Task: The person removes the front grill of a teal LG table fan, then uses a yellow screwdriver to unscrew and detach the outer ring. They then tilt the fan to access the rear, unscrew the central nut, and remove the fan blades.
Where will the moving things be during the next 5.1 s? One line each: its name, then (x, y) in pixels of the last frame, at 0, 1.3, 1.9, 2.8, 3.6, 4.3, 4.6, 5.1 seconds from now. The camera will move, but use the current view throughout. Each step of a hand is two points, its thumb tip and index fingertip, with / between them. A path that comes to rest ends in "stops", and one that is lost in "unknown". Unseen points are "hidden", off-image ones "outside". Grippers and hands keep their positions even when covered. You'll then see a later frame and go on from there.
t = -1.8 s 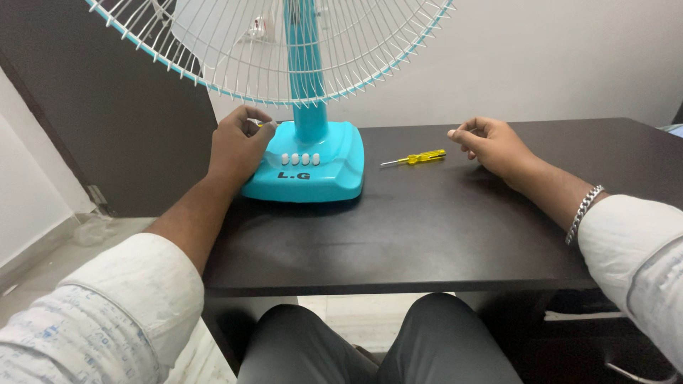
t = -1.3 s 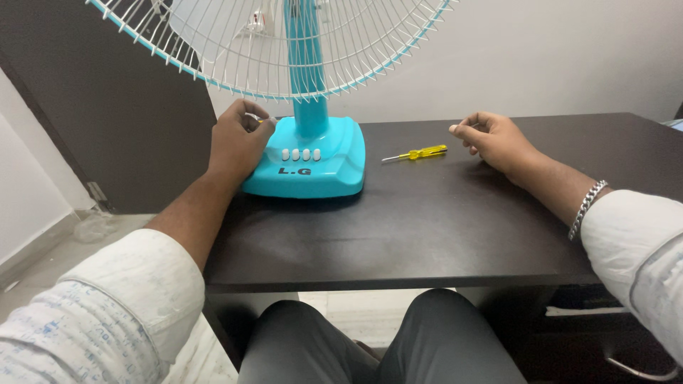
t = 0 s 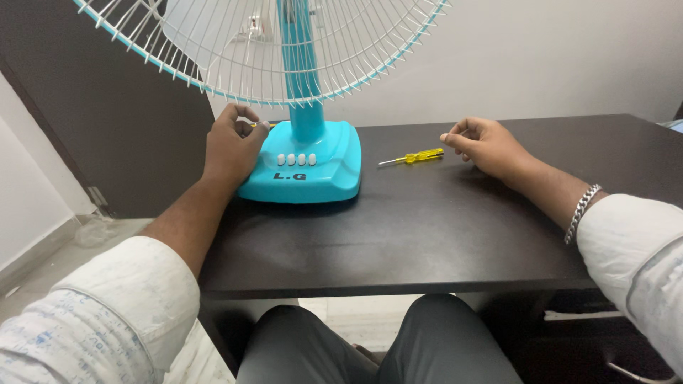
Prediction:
white wire front grill with teal rim: (261, 35) (261, 35) outside outside outside outside outside outside
left hand: (265, 127)/(255, 124) outside outside outside (175, 38)/(182, 62) (172, 35)/(176, 69) (170, 34)/(172, 71) (154, 52)/(182, 83)
right hand: (444, 139)/(450, 141) (491, 26)/(476, 32) outside outside outside/(444, 1) outside/(416, 1) outside/(415, 7) (474, 2)/(429, 35)

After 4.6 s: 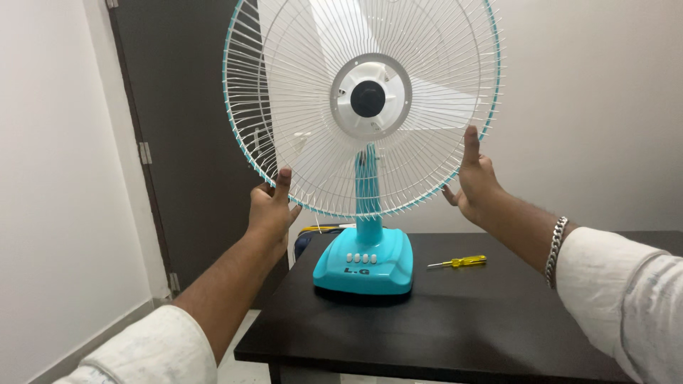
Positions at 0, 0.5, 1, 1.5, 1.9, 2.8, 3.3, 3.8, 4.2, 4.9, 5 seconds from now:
white wire front grill with teal rim: (369, 96) (376, 100) (379, 103) (379, 103) (381, 101) (372, 100) (378, 98) (405, 69) (514, 120) (645, 265) (638, 266)
left hand: (289, 168)/(277, 185) (275, 177)/(281, 193) (339, 238)/(332, 219) (359, 218)/(345, 222) (362, 219)/(333, 225) (242, 119)/(241, 127) (245, 114)/(250, 127) (242, 75)/(251, 89) (345, 114)/(339, 96) (444, 214)/(449, 178) (451, 213)/(450, 178)
right hand: (475, 126)/(450, 149) (494, 149)/(462, 165) (463, 192)/(414, 207) (415, 202)/(403, 211) (414, 201)/(417, 211) (508, 92)/(486, 110) (512, 92)/(502, 116) (549, 81)/(520, 103) (631, 152)/(586, 161) outside outside

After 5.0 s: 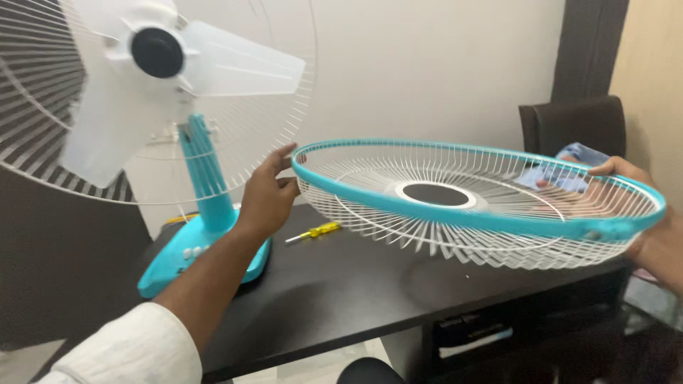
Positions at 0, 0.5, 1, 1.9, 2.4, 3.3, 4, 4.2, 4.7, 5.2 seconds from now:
white wire front grill with teal rim: (454, 199) (451, 203) (428, 207) (452, 207) (405, 200) (380, 207) (374, 207) stops
yellow screwdriver: (316, 231) (316, 231) (304, 212) (416, 200) (391, 194) (358, 236) (364, 233) (366, 231) (359, 236) (361, 245)
left hand: (299, 179)/(294, 142) (324, 242)/(318, 217) (304, 227)/(294, 233) (412, 205)/(415, 167) (363, 239)/(354, 218) (331, 238)/(335, 220) stops
right hand: (593, 170)/(553, 174) (576, 190)/(571, 173) (521, 210)/(529, 189) (422, 212)/(428, 199) (404, 207)/(402, 193) (390, 250)/(381, 227) (386, 244)/(380, 224) (387, 241)/(381, 223) (377, 244)/(370, 224) (376, 243)/(370, 226)

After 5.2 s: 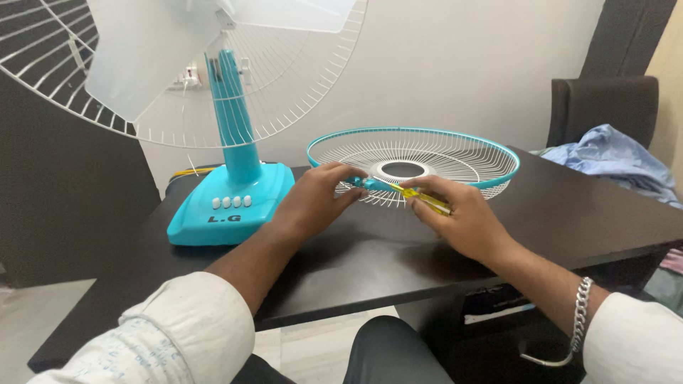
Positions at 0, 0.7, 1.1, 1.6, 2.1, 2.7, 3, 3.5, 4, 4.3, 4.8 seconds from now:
right hand: (410, 203)/(403, 185) (417, 200)/(409, 188) (419, 197)/(410, 188) (410, 198)/(408, 192) (410, 199)/(414, 198) (419, 190)/(418, 196) stops

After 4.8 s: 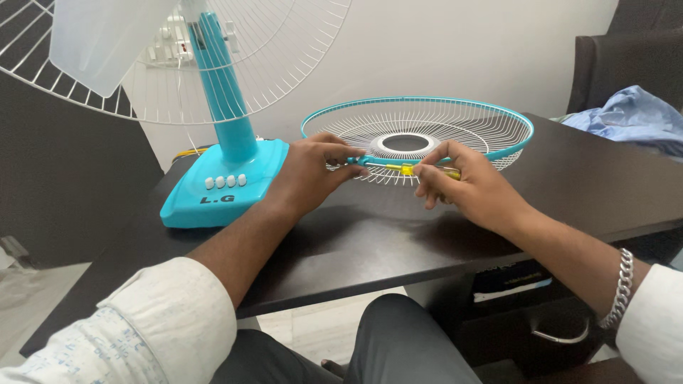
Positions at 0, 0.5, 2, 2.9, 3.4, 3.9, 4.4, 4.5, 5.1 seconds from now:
right hand: (423, 168)/(421, 171) (433, 156)/(429, 164) (430, 164)/(428, 164) (422, 180)/(422, 166) (429, 169)/(433, 165) (430, 168)/(427, 163) (428, 169)/(426, 167) (426, 176)/(427, 160) (424, 171)/(425, 158)

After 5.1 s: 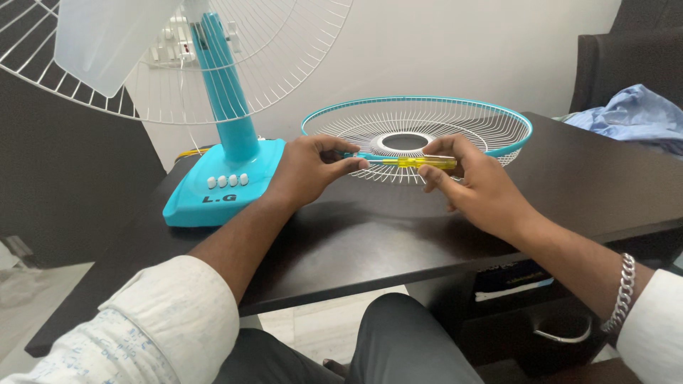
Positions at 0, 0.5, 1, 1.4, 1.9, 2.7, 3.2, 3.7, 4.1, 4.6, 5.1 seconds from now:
right hand: (425, 169)/(427, 157) (429, 156)/(411, 159) (440, 145)/(421, 160) (433, 156)/(420, 158) (430, 156)/(422, 158) (422, 163)/(414, 161) (434, 148)/(418, 159) (431, 152)/(416, 161) (422, 167)/(416, 160) (431, 158)/(423, 154) (430, 159)/(413, 158)

